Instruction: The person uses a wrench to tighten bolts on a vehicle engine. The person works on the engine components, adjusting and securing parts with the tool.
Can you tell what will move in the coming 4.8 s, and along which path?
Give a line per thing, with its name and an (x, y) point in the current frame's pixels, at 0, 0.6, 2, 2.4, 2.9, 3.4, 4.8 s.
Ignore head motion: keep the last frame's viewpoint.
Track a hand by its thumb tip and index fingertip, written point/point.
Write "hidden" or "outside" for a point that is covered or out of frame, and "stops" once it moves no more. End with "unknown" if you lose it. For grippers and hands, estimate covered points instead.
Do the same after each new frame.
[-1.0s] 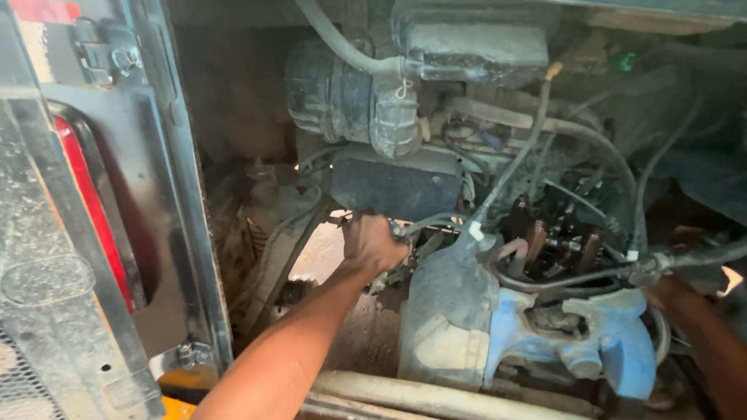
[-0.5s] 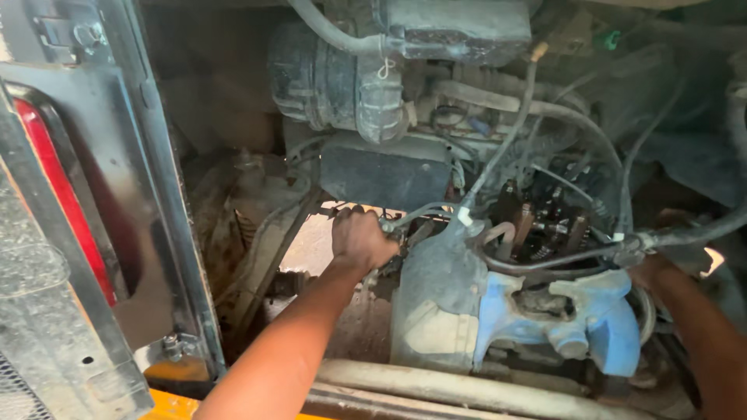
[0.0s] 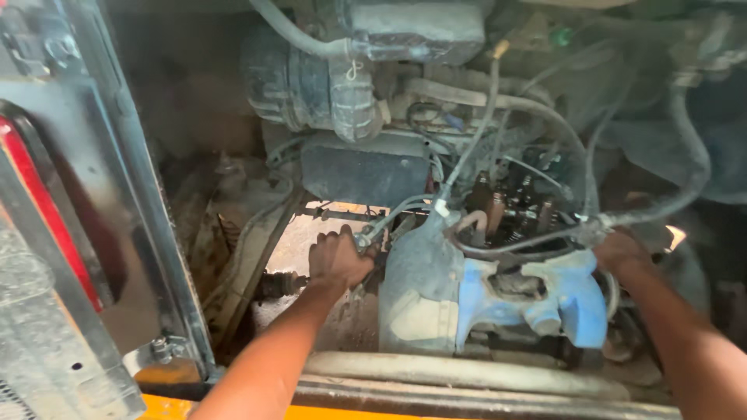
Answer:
silver metal wrench: hidden (646, 243) (523, 169) (524, 171) (534, 178) (542, 173) (663, 396)
thin grey hose with brass fitting: (479, 132) (479, 139) (487, 137) (467, 128) (491, 132) (476, 133) (537, 132)
left hand: (373, 251)/(344, 235) (457, 209)/(435, 202) (427, 207)/(426, 205) (397, 199)/(390, 192) (450, 150)/(445, 152) (416, 130)/(420, 127) (545, 195)/(566, 231)
right hand: (579, 240)/(603, 238) (633, 244)/(663, 245) (508, 199)/(530, 187) (512, 208)/(532, 189) (519, 210)/(546, 190) (518, 201)/(546, 187) (615, 388)/(646, 380)

